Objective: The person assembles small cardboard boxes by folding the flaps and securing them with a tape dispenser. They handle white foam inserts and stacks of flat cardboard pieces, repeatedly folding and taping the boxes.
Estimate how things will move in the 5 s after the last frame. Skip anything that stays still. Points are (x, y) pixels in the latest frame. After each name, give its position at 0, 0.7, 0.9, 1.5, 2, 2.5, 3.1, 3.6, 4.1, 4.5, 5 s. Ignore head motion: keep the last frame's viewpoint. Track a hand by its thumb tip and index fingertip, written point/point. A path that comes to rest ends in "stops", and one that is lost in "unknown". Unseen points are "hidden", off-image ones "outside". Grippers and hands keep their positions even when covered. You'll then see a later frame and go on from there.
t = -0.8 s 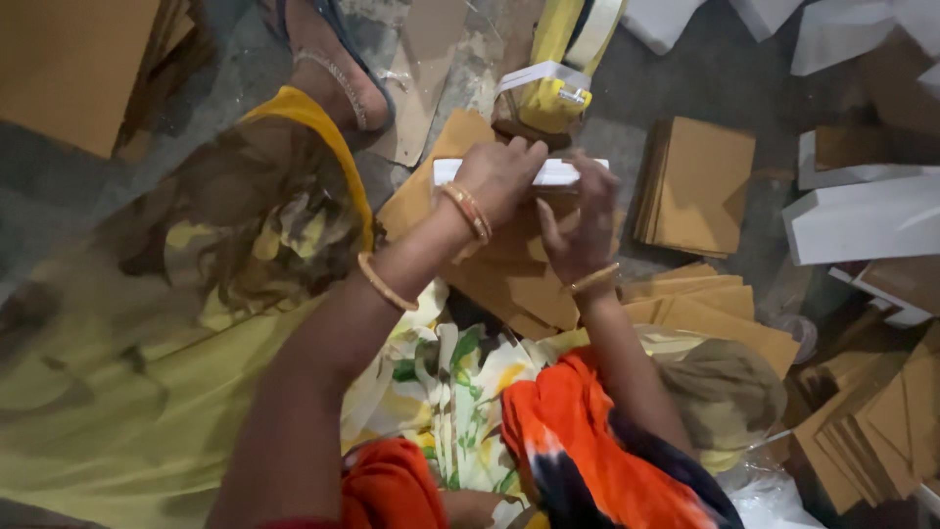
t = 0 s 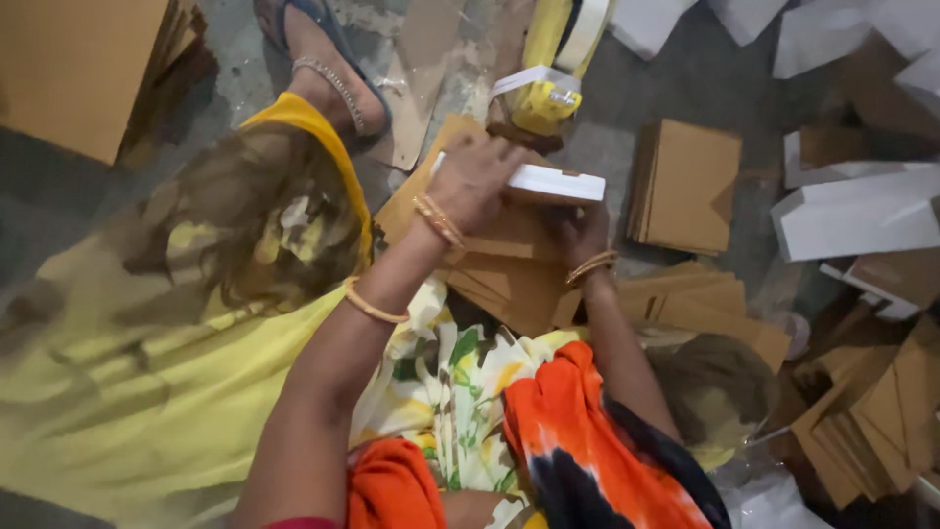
left hand: (504, 185)/(528, 147) (497, 198)/(467, 153) (487, 193)/(469, 164) (501, 158)/(507, 147) (531, 178)/(528, 145) (520, 162)/(528, 142) (518, 158)/(524, 145) (516, 166)/(528, 148) (519, 165)/(531, 144) (539, 195)/(551, 177) (544, 178)/(553, 166)
right hand: (555, 206)/(568, 179) (536, 216)/(592, 175) (538, 208)/(580, 174) (556, 201)/(571, 169) (583, 181)/(571, 161) (597, 80)/(592, 82) (574, 185)/(590, 180) (608, 153)/(624, 113) (571, 132)/(593, 87) (585, 192)/(591, 148) (567, 226)/(584, 184)

